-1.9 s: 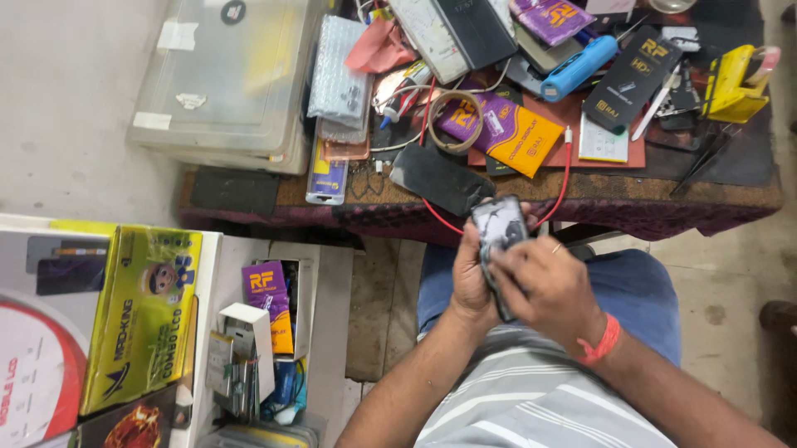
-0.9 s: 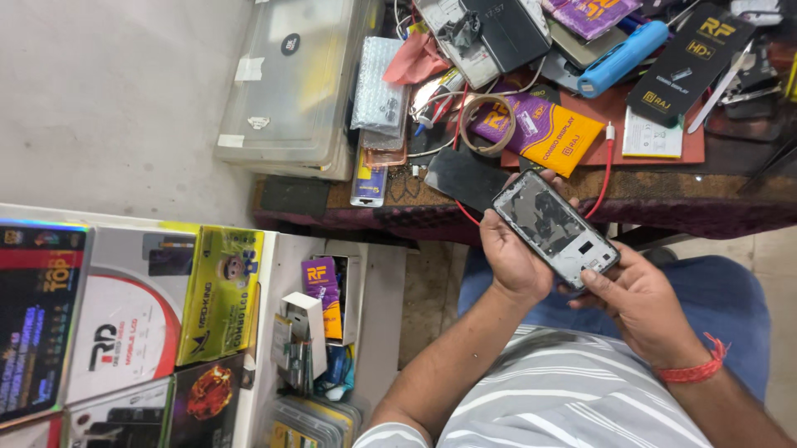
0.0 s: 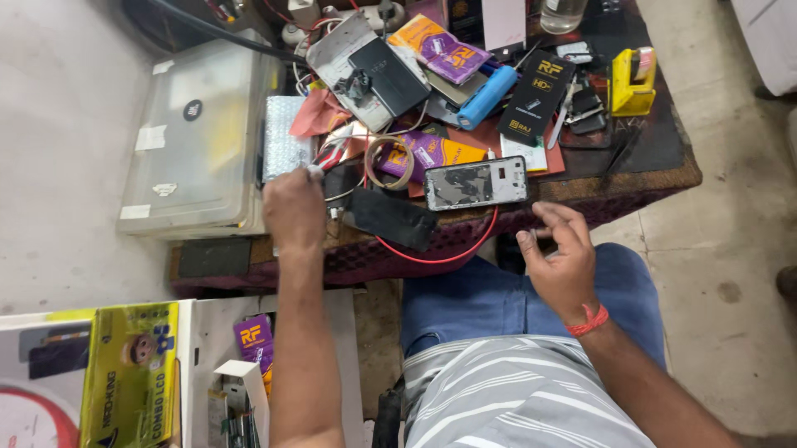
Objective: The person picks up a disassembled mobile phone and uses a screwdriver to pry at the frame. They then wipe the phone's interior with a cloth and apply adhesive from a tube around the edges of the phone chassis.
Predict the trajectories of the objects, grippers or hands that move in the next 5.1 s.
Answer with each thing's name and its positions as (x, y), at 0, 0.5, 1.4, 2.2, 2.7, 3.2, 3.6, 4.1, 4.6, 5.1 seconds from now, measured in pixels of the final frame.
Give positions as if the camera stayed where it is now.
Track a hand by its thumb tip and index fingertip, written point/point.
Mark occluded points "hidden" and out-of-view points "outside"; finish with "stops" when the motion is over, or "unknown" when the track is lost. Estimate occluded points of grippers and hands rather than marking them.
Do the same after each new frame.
white, red and black adhesive tube: (336, 149) (538, 278) (595, 291) (565, 263) (582, 280) (590, 266) (586, 267) (587, 302) (612, 311) (585, 264)
small blue tube cap: hidden hidden (520, 285) (498, 270) (396, 249) (318, 232) stops
crumpled dark grey cloth: (355, 86) (355, 86) (355, 86) (355, 86) (355, 86) (355, 86) (355, 86) (355, 86) (354, 83) (508, 246)
left hand: (316, 174)/(306, 181) (473, 296)/(468, 281) (494, 159)/(484, 159) (501, 285)/(492, 257) (511, 280)/(499, 288) (387, 236)/(389, 264) (423, 243)/(410, 234) (399, 247)/(390, 244) (359, 91)/(347, 87) (492, 247)/(489, 250)
right hand: (517, 237)/(531, 206) (532, 284)/(500, 274) (565, 279)/(557, 274) (543, 254)/(534, 256) (550, 272)/(545, 276) (581, 266)/(571, 272) (569, 256)/(555, 257) (573, 295)/(571, 284) (598, 309)/(575, 290) (559, 263)/(552, 251)

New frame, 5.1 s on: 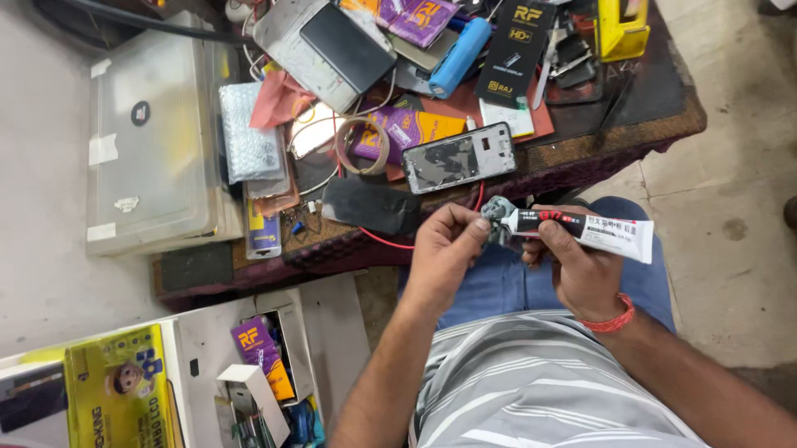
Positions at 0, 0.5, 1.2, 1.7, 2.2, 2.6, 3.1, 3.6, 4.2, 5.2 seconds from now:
disassembled phone chassis: (458, 158) (458, 158) (458, 158) (458, 158) (458, 158) (461, 156) (469, 147) (520, 234) (547, 263) (527, 277)
white, red and black adhesive tube: (582, 230) (603, 239) (588, 246) (600, 276) (613, 291) (617, 272) (613, 222) (626, 230) (557, 340) (656, 190)
crumpled dark grey cloth: (498, 218) (523, 249) (492, 252) (282, 187) (251, 59) stops
left hand: (481, 222)/(479, 224) (506, 255)/(506, 243) (480, 247)/(489, 238) (314, 186)/(301, 201) (558, 98)/(522, 54) (484, 188)/(455, 143) (456, 171)/(429, 154) (476, 183)/(542, 213) (469, 216)/(560, 232) (444, 228)/(545, 233)
right hand: (555, 230)/(546, 218) (566, 238)/(564, 239) (563, 240)/(554, 242) (563, 265)/(557, 265) (575, 276)/(569, 273) (586, 256)/(579, 249) (631, 203)/(575, 194) (627, 218)/(585, 211) (534, 332)/(541, 311) (632, 181)/(629, 181)

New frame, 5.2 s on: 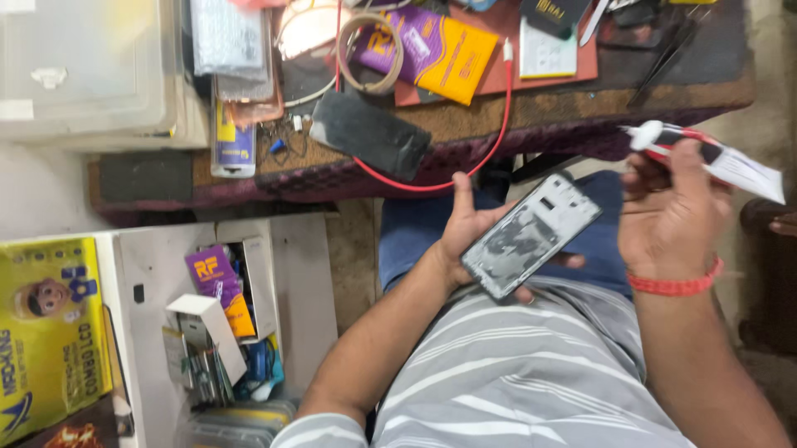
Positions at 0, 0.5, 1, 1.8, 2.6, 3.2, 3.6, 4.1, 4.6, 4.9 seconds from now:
disassembled phone chassis: (530, 236) (485, 228) (514, 211) (526, 231) (528, 237) (524, 235) (526, 234) (525, 237) stops
white, red and black adhesive tube: (707, 158) (578, 98) stops
thin black metal prying tool: (666, 62) (666, 62) (696, 40) (494, 263) (478, 267) (510, 234) (515, 226) (528, 210) (559, 177) (534, 217)
left hand: (446, 171)/(556, 193) (406, 174)/(513, 179) (440, 154)/(541, 159) (447, 176)/(543, 200) (448, 185)/(543, 205) (443, 191)/(532, 193) (448, 193)/(537, 195) (461, 192)/(542, 199) stops
right hand: (673, 147)/(667, 147) (594, 110)/(603, 120) (674, 66)/(716, 37) (515, 278)/(489, 246) (503, 285)/(480, 264) (527, 257)/(511, 236) (536, 254)/(513, 231) (543, 236)/(531, 211) (566, 216)/(549, 187) (552, 250)/(531, 225)

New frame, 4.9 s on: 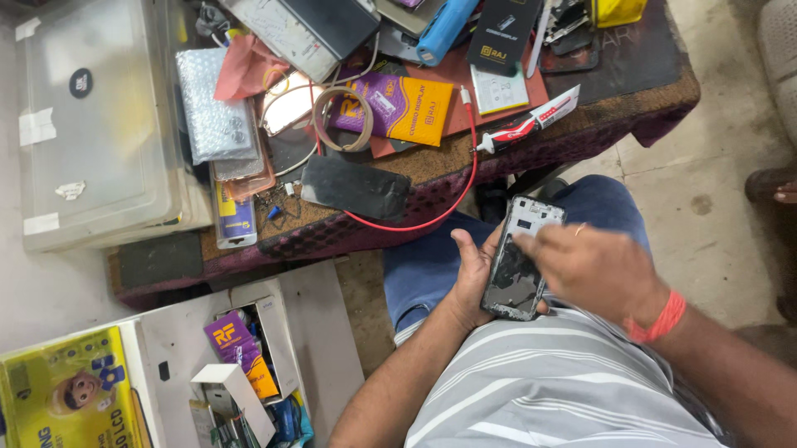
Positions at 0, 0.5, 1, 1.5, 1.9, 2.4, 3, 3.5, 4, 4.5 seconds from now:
disassembled phone chassis: (521, 258) (521, 261) (525, 263) (526, 249) (518, 245) (492, 243) (473, 243) (471, 240) (493, 233) (525, 258)
thin black metal prying tool: (516, 238) (529, 208) (534, 208) (498, 279) (490, 292) (503, 220) (467, 208) (470, 211) (561, 189) (561, 207)
left hand: (452, 228)/(528, 220) (452, 228)/(525, 225) (455, 226)/(527, 226) (436, 227)/(525, 213) (431, 222)/(518, 215) (437, 241)/(481, 181) (409, 228)/(476, 200) (417, 227)/(471, 199) (406, 227)/(446, 195) (481, 243)/(512, 205)
right hand: (542, 264)/(517, 244) (544, 244)/(524, 222) (545, 256)/(520, 231) (519, 302)/(487, 280) (522, 310)/(490, 293) (517, 246)/(510, 226) (479, 239)/(467, 219) (481, 264)/(466, 233) (551, 219)/(555, 208) (544, 202)/(549, 193)

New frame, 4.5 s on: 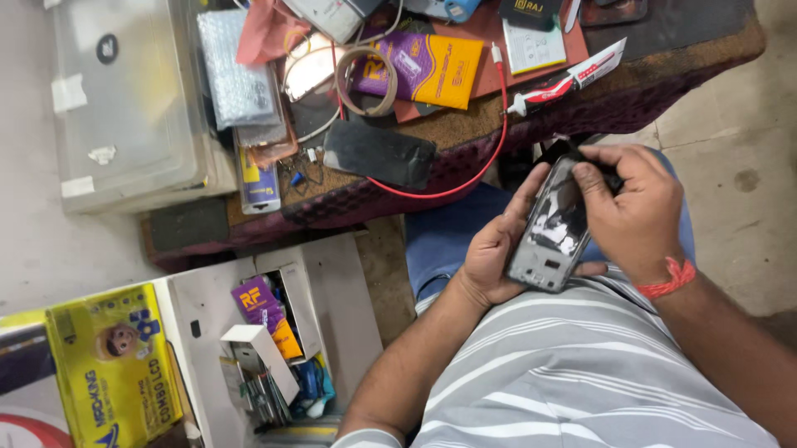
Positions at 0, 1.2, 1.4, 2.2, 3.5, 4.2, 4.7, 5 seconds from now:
disassembled phone chassis: (555, 224) (558, 214) (558, 215) (550, 217) (542, 206) (546, 198) (575, 189) (580, 187)
thin black metal prying tool: (598, 169) (526, 251) (525, 249) (564, 181) (519, 250) (513, 255) (529, 221) (543, 207)
left hand: (510, 207)/(542, 170) (438, 197)/(544, 167) (440, 198)/(544, 167) (451, 196)/(539, 170) (435, 203)/(527, 159) (427, 204)/(523, 151) (441, 199)/(541, 167) (460, 194)/(548, 173)
right hand: (578, 165)/(585, 155) (538, 265)/(526, 252) (541, 262)/(529, 247) (576, 196)/(569, 182) (536, 251)/(528, 233) (539, 265)/(527, 251) (539, 250)/(526, 231) (549, 234)/(540, 220)

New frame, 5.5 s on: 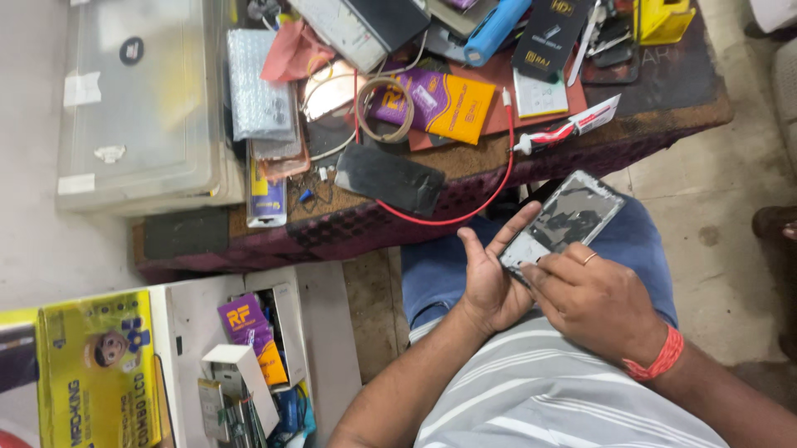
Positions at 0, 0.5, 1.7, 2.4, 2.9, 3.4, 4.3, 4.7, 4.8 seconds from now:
disassembled phone chassis: (563, 228) (567, 239) (513, 187) (528, 198) (533, 193) (535, 195) stops
thin black metal prying tool: (521, 271) (551, 222) (568, 142) (584, 154) (589, 145) (605, 149) (601, 149) stops
left hand: (461, 224)/(540, 206) (533, 239)/(546, 214) (478, 215)/(482, 189) (487, 223)/(497, 206) (494, 218)/(505, 202) (492, 223)/(502, 206) stops
right hand: (538, 280)/(526, 263) (564, 243)/(555, 226) (558, 166)/(555, 144) (583, 170)/(587, 152) (590, 161)/(593, 145) (604, 163)/(609, 145) stops

